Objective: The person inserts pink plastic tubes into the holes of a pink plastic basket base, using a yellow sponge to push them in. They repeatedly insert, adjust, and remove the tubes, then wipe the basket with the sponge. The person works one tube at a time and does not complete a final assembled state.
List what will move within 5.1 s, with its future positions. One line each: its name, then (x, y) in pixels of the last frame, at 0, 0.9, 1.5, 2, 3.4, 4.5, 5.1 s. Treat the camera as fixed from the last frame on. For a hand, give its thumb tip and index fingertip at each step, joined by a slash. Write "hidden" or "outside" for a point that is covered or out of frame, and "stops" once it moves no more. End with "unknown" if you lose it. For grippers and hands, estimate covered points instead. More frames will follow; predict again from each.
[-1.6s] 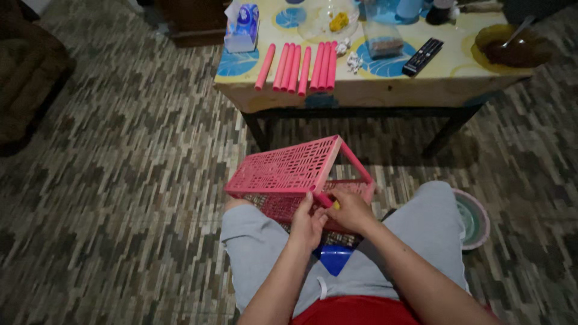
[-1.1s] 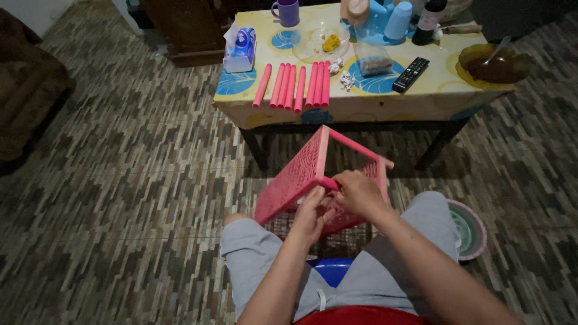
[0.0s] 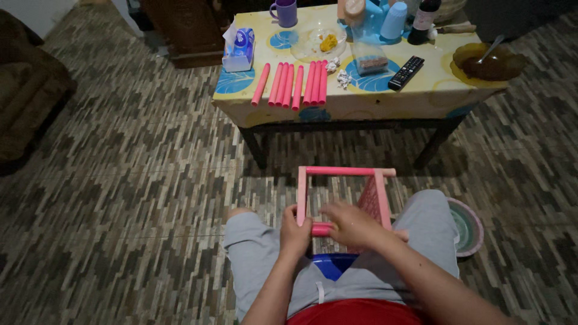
yellow sponge: hidden (339, 213) (348, 161) (322, 76) (313, 73) stops
pink basket base with tube legs: (372, 204) (369, 203) (359, 213) (358, 203) (363, 209) (360, 213) (361, 215)
right hand: (329, 229)/(321, 210) (329, 221)/(331, 215) (352, 159)/(352, 146) (329, 79)/(330, 69) (302, 250)/(302, 249) (295, 251)/(301, 242) (301, 243)/(305, 240)

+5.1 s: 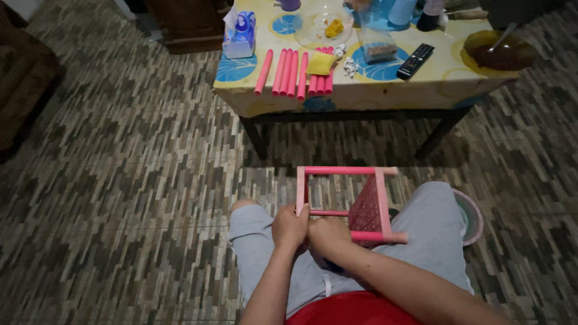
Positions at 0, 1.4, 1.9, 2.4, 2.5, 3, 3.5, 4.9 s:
pink lattice shelf panel: (302, 192) (308, 170) (307, 171) (302, 168) (300, 168) (301, 172) (303, 174) (312, 217)
pink basket base with tube legs: (369, 208) (367, 207) (365, 208) (360, 199) (357, 199) (357, 204) (371, 194) (365, 183)
left hand: (307, 205)/(299, 208) (283, 187)/(295, 184) (278, 181)/(290, 183) (272, 181)/(284, 177) (269, 180)/(283, 177) (267, 178)/(282, 181) (275, 188)/(296, 188) (318, 174)/(315, 174)
right hand: (310, 236)/(313, 233) (318, 212)/(318, 202) (314, 224)/(318, 214) (315, 220)/(317, 210) (314, 220)/(316, 211) (310, 221)/(311, 211) (329, 218)/(329, 212) (378, 235)/(370, 229)

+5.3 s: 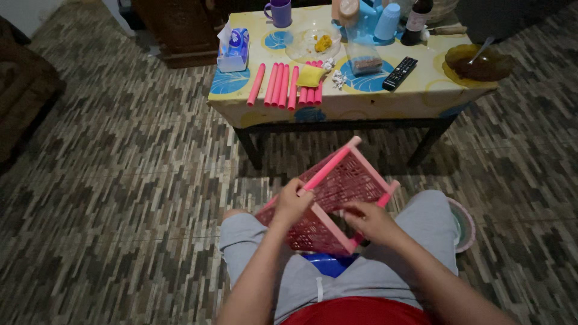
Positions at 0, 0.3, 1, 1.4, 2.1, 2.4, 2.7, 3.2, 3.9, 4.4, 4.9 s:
pink lattice shelf panel: (305, 230) (319, 237) (319, 237) (319, 241) (327, 240) (328, 242) (325, 242) (320, 240) (333, 233) (321, 234) (319, 246)
pink basket base with tube legs: (343, 183) (328, 178) (317, 183) (314, 189) (311, 184) (311, 185) (312, 187) (307, 181) (321, 179) (330, 179) (319, 190)
left hand: (311, 192)/(305, 191) (330, 194)/(322, 194) (339, 205)/(330, 205) (338, 208)/(329, 207) (346, 242)/(333, 229) (346, 244)/(333, 233) (343, 236)/(331, 229) (344, 241)/(330, 233) (324, 221)/(309, 222) (289, 211)/(280, 207) (342, 252)/(334, 239)
right hand: (347, 215)/(344, 208) (333, 177)/(325, 188) (327, 174)/(326, 178) (319, 177)/(324, 186) (318, 189)/(324, 201) (320, 186)/(328, 201) (322, 185)/(327, 197) (319, 189)/(329, 204) (335, 183)/(334, 184) (350, 181)/(350, 189) (332, 192)/(339, 209)

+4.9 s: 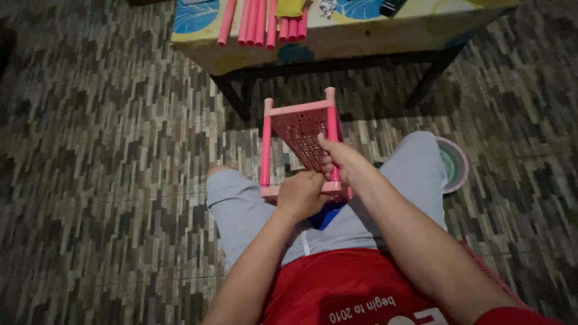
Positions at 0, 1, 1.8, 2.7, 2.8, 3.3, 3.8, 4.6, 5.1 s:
pink lattice shelf panel: (305, 192) (301, 199) (312, 200) (310, 200) (309, 199) (306, 198) (311, 185) (325, 164) (307, 143)
pink basket base with tube legs: (304, 134) (301, 135) (314, 138) (315, 140) (313, 137) (300, 131) (300, 124) (287, 112) (262, 125)
left hand: (329, 198)/(321, 185) (326, 208)/(319, 193) (332, 103)/(326, 103) (320, 112)/(310, 102) (322, 125)/(307, 120) (328, 132)/(321, 140) (280, 172)/(269, 156) (301, 168)/(286, 169) (247, 150)/(244, 159)
right hand: (319, 135)/(327, 153) (320, 159)/(321, 159) (323, 155)/(326, 157) (325, 188)/(328, 186) (324, 191)/(327, 182) (322, 187)/(330, 178) (333, 155)/(338, 156) (347, 120)/(348, 113) (379, 129)/(367, 137)

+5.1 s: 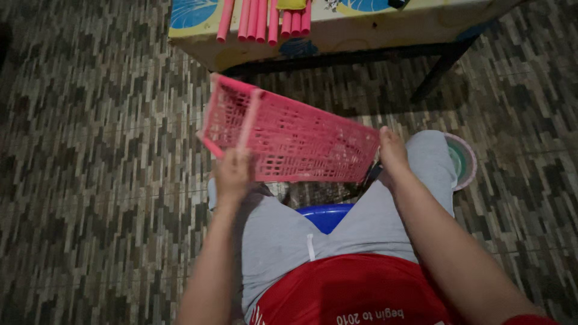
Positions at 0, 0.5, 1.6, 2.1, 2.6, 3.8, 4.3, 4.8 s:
pink lattice shelf panel: (309, 143) (257, 129) (319, 111) (314, 128) (302, 129) (272, 141) (263, 148) (267, 148)
pink basket base with tube legs: (262, 125) (261, 127) (322, 158) (321, 164) (326, 158) (337, 157) (329, 161) (334, 163)
left hand: (247, 151)/(244, 160) (124, 156)/(143, 149) (247, 160)/(252, 159) (250, 165)/(253, 166) (260, 156)/(252, 154) (277, 165)/(287, 159) (259, 169)/(266, 163) (260, 172)/(267, 165)
right hand: (384, 128)/(371, 135) (388, 118)/(358, 125) (391, 98)/(386, 103) (381, 115)/(375, 120) (357, 125)/(354, 130) (297, 189)/(288, 178) (284, 196)/(282, 187) (289, 195)/(289, 186)

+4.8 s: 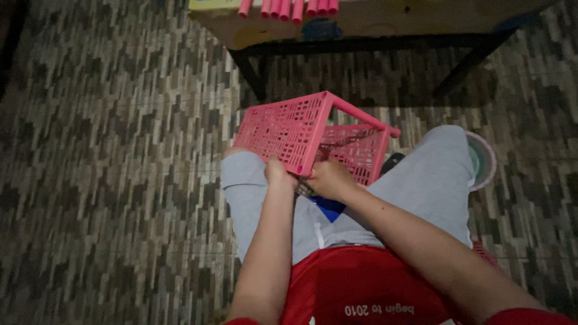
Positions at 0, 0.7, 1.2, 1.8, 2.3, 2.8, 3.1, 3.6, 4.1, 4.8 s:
pink basket base with tube legs: (350, 152) (342, 156) (350, 155) (348, 158) (345, 157) (350, 152) (349, 158) (351, 155) (350, 155) (349, 137)
left hand: (273, 155)/(281, 148) (273, 152)/(280, 147) (288, 153)/(284, 150) (332, 128)/(326, 100) (325, 125)/(320, 99) (327, 127)/(321, 100) (325, 125)/(319, 100) (328, 126)/(320, 101) (329, 121)/(320, 94) (323, 109)/(315, 80)
right hand: (302, 180)/(302, 172) (341, 117)/(345, 103) (327, 107)/(330, 105) (325, 115)/(326, 109) (323, 113)/(327, 109) (323, 122)/(326, 121) (324, 115)/(326, 111) (322, 118)/(326, 116) (337, 116)/(340, 102) (357, 156)/(364, 145)

